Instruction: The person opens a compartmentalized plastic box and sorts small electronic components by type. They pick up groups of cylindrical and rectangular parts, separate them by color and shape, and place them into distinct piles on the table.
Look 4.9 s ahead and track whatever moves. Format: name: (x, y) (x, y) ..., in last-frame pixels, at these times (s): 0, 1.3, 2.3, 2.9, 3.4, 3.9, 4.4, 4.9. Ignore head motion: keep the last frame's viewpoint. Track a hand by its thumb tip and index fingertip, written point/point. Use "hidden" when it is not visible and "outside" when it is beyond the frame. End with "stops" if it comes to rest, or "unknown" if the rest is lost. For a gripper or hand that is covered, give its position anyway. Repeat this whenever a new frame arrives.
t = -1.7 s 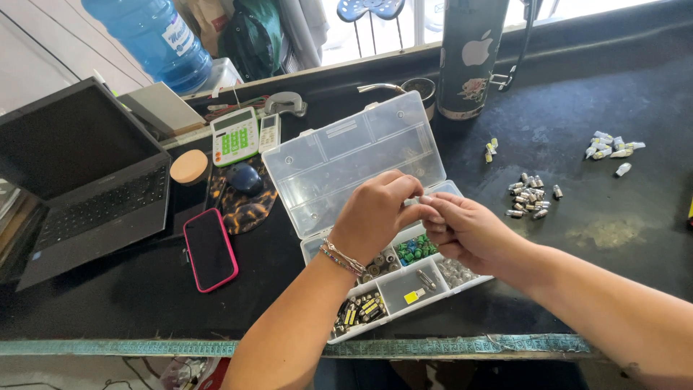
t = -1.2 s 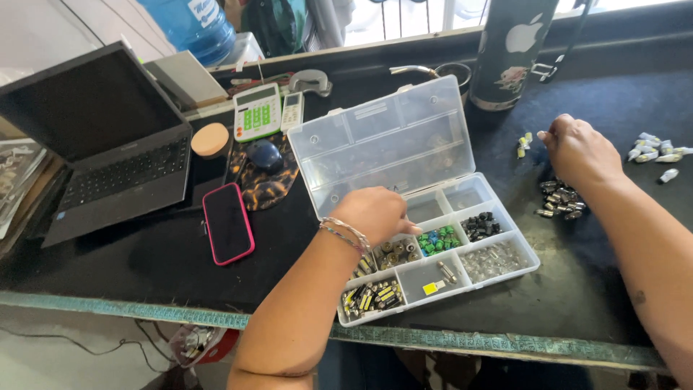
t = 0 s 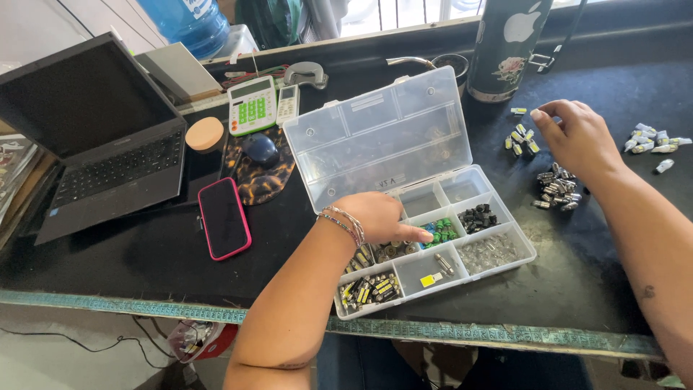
left hand: (434, 235)/(384, 236) (428, 207)/(432, 193) (443, 195)/(446, 170) (443, 192)/(447, 171) (442, 192)/(444, 171) (439, 173)/(453, 140) (450, 187)/(458, 123) (415, 140)/(406, 98)
right hand: (536, 114)/(540, 116) (477, 166)/(478, 145) (529, 138)/(529, 118) (528, 107)/(525, 103) (530, 111)/(527, 113) (515, 114)/(512, 111) (453, 185)/(447, 174) (537, 138)/(534, 132)

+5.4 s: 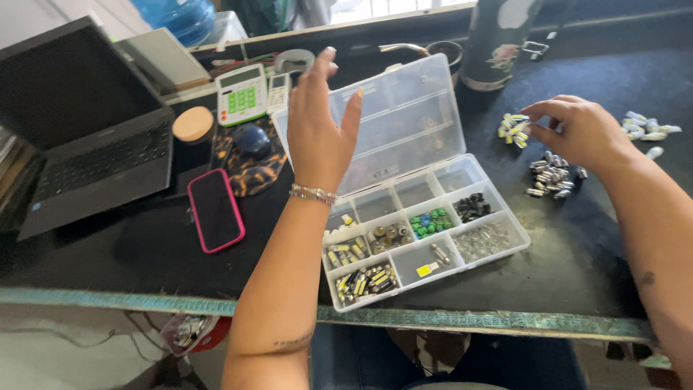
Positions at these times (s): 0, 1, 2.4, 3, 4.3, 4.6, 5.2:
clear plastic compartment box: (395, 184) (407, 177) (412, 186) (414, 188) (415, 193) (422, 194) (420, 188)
bunch of flat white and yellow LED bulbs: (342, 224) (342, 224) hidden hidden (588, 254) (590, 252) (594, 247)
left hand: (355, 91)/(332, 54) (278, 127)/(288, 127) (290, 121)/(311, 122) (286, 119)/(317, 121) (318, 128)/(327, 130) (317, 129)/(328, 132) (306, 123)/(327, 134)
right hand: (527, 128)/(524, 115) (472, 226)/(468, 197) (312, 248)/(348, 225) (317, 245)/(352, 221) (573, 265)/(583, 244) (539, 243)/(536, 204) (326, 251)/(348, 225)

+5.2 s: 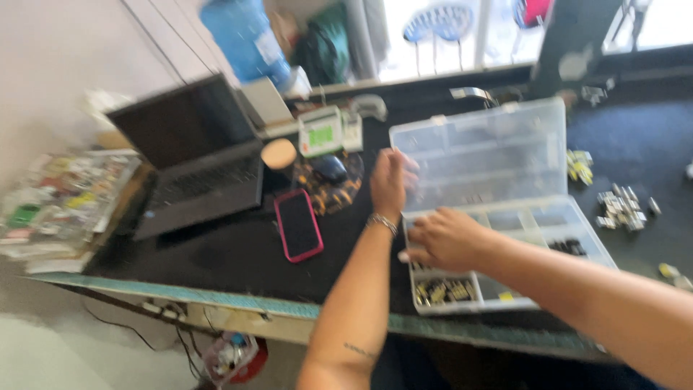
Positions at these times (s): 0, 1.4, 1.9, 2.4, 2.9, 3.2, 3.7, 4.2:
right hand: (403, 261)/(419, 242) (390, 255)/(427, 244) (438, 232)/(459, 238) outside (582, 263)/(577, 238) (434, 241)/(421, 239) (429, 228)/(423, 230) (415, 232)/(417, 239)

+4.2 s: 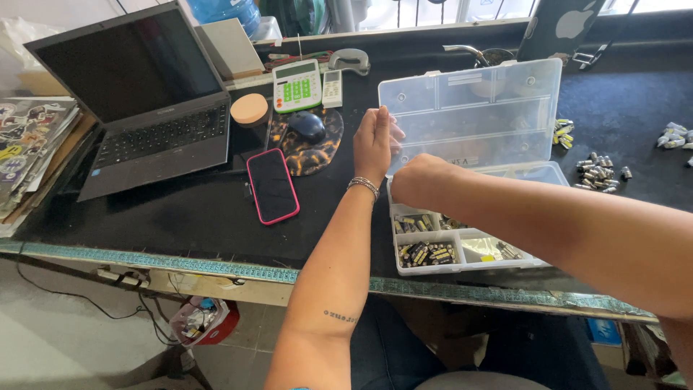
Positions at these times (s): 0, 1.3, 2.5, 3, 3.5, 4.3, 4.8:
clear plastic compartment box: (474, 173) (489, 174) stops
bunch of flat white and yellow LED bulbs: hidden (633, 239) (650, 240) stops
left hand: (381, 108)/(394, 124) (438, 168)/(405, 191) (622, 292)/(617, 256) (490, 239)/(488, 238) (471, 252)/(427, 235) (464, 254)/(418, 240) (465, 244)/(418, 243)
right hand: (398, 192)/(400, 199) (645, 236)/(637, 230) (608, 309)/(628, 265) unknown

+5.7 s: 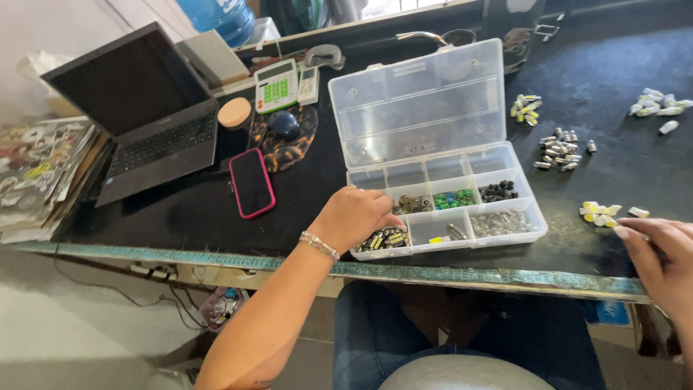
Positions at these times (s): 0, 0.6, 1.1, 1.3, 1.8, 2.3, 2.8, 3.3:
bunch of cylindrical festoon bulbs: (390, 214) (337, 203) (306, 214) (307, 217) (308, 226) (508, 224) hidden hidden
left hand: (402, 226)/(374, 219) (327, 162)/(334, 175) (287, 201)/(302, 199) (285, 204)/(302, 199) (297, 201)/(308, 210) (482, 197)/(502, 213) outside outside
right hand: (620, 229)/(622, 224) (640, 220)/(636, 210) (372, 203)/(372, 198) (366, 215)/(365, 213) (369, 197)/(375, 192) (516, 242)/(510, 242) outside outside

